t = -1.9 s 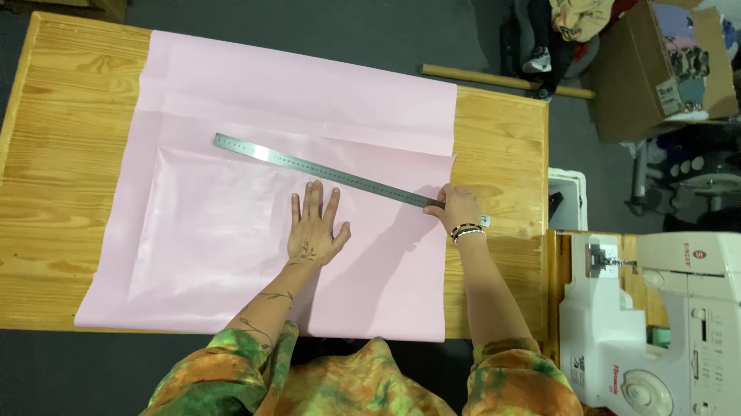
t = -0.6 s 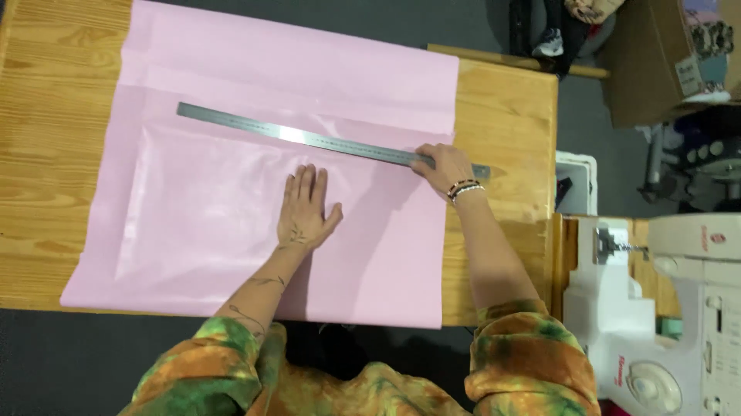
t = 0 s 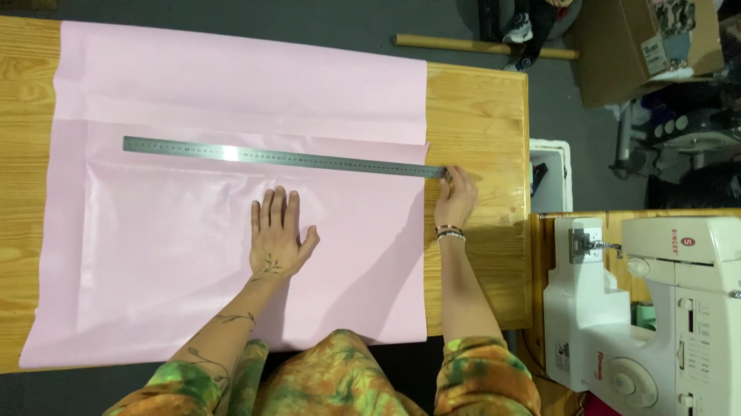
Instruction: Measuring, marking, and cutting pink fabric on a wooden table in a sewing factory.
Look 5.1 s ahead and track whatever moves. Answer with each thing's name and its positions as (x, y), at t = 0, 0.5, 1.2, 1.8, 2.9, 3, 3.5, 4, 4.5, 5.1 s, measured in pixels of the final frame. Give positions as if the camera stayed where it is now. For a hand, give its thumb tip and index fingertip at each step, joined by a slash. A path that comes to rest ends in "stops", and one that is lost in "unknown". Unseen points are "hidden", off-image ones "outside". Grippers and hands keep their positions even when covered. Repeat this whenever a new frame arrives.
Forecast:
long steel ruler: (287, 159) (278, 158) (284, 157) (294, 161) (405, 300) (403, 296) (418, 292) (414, 287) (411, 285) (407, 283)
left hand: (314, 228)/(294, 193) (314, 229)/(295, 194) (313, 229)/(293, 192) (315, 230)/(296, 193) (341, 225)/(327, 188) (372, 220)/(376, 191) (422, 239)/(414, 181) (420, 240)/(413, 185) (417, 232)/(411, 184) (413, 239)/(411, 185)
right hand: (444, 177)/(450, 165) (435, 170)/(443, 157) (428, 169)/(433, 155) (448, 177)/(444, 170) outside outside outside (406, 368)/(419, 347) (399, 362)/(418, 345) (405, 348)/(410, 336)

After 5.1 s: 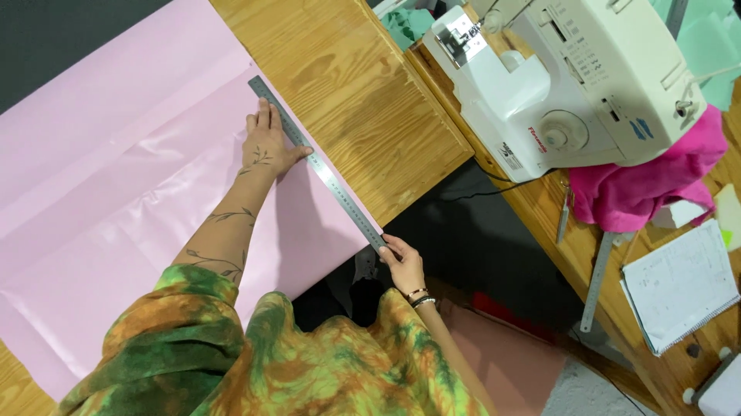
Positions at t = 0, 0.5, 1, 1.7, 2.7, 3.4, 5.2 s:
magenta fleece cloth: (646, 183) (646, 183) (646, 183) (646, 183) (646, 183) (646, 183) (678, 116)
left hand: (310, 154)/(272, 109) (324, 181)/(277, 109) stops
right hand: (381, 247)/(383, 235) (379, 245)/(382, 232) (376, 245)/(381, 233) (374, 246)/(381, 236) (376, 247)/(379, 238) (377, 247)/(380, 237) (714, 140)/outside

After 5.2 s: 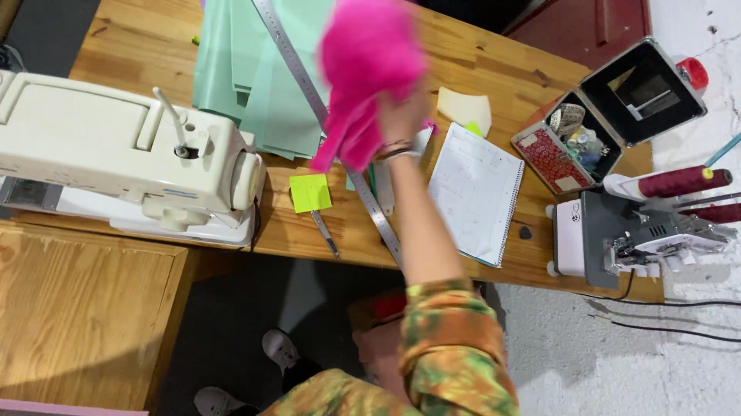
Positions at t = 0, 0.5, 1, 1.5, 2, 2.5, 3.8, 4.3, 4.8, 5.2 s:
long steel ruler: hidden hidden hidden outside (21, 406) outside (86, 404) (81, 393) outside outside
magenta fleece cloth: (368, 69) (477, 144) (487, 149) (487, 149) hidden hidden hidden hidden hidden hidden
teal pen: (372, 179) (372, 179) (275, 230) (95, 326) outside outside outside (20, 386) outside outside
right hand: (381, 87)/(412, 60) (455, 139)/(490, 113) (379, 179)/(386, 172) (98, 317)/(122, 300) outside outside outside/(9, 400) (69, 393)/(82, 363) outside/(197, 414) outside

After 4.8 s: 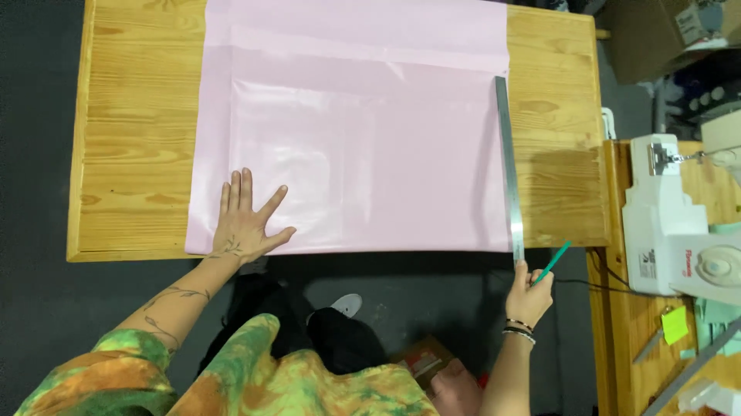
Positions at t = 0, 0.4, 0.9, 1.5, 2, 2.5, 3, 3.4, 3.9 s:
long steel ruler: (513, 202) (312, 174) (245, 169) stops
teal pen: (549, 265) (347, 293) (287, 265) (271, 261) (282, 259) (275, 254) stops
left hand: (295, 231)/(287, 186) (225, 193)/(243, 163) (223, 213)/(230, 167) (240, 217)/(239, 171) stops
right hand: (517, 263)/(529, 282) (316, 286)/(324, 303) (249, 266)/(265, 285) (236, 260)/(247, 281) (245, 259)/(257, 275) (239, 255)/(248, 269) stops

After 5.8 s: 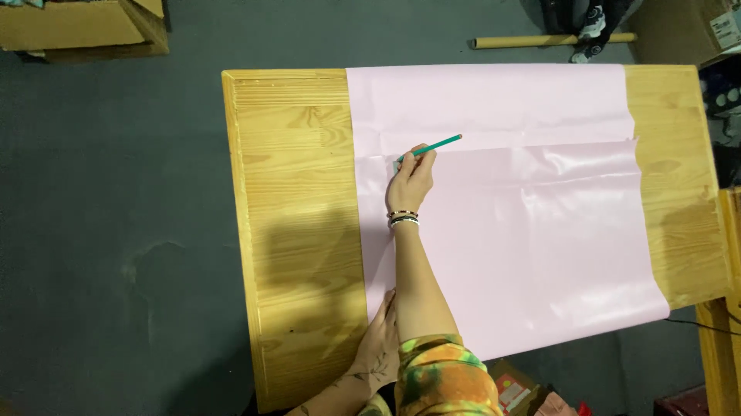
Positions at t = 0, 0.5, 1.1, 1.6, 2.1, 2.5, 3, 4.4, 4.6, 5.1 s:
long steel ruler: hidden hidden (417, 308) (455, 326) (575, 272) (545, 211) (524, 171) (539, 164) stops
teal pen: (431, 148) (424, 151) (471, 359) outside (635, 358) (641, 224) (614, 168) (618, 192) (628, 184) (624, 183)
left hand: (396, 321)/(412, 300) (398, 316)/(397, 294) (430, 350)/(421, 298) (426, 333)/(429, 294) (493, 326)/(445, 277) (497, 284)/(446, 240) (471, 227)/(435, 224) (510, 181)/(484, 170) (515, 180)/(482, 168) (551, 178)/(489, 163)
right hand: (413, 156)/(409, 155) (410, 161)/(405, 158) (484, 323)/(479, 313) outside/(481, 412) (618, 346)/(630, 330) (617, 228)/(618, 211) (594, 172)/(600, 156) (602, 185)/(602, 176) (611, 176)/(616, 164) (607, 176)/(619, 157)

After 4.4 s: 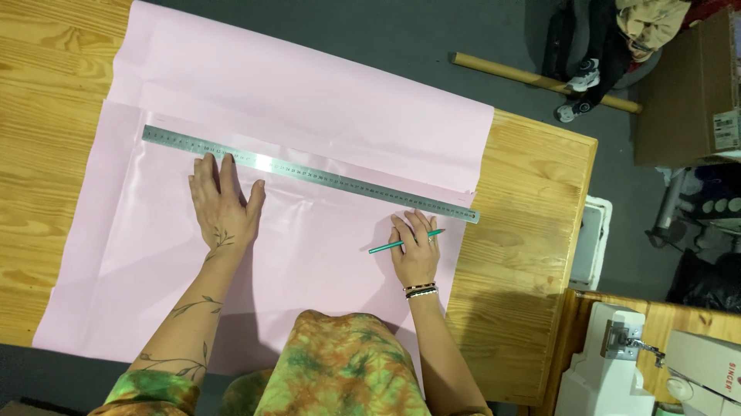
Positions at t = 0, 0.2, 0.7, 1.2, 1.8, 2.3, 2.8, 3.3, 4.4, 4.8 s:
teal pen: (406, 240) (422, 236) stops
left hand: (261, 180)/(229, 157) (264, 181)/(225, 153) (298, 192)/(221, 148) (297, 191)/(222, 146) (295, 195)/(221, 148) (295, 199)/(218, 149) (293, 197)/(216, 148) (294, 198)/(217, 148) (312, 185)/(223, 145) (311, 175)/(220, 146)
right hand: (395, 227)/(394, 217) (411, 221)/(416, 209) (410, 220)/(427, 203) stops

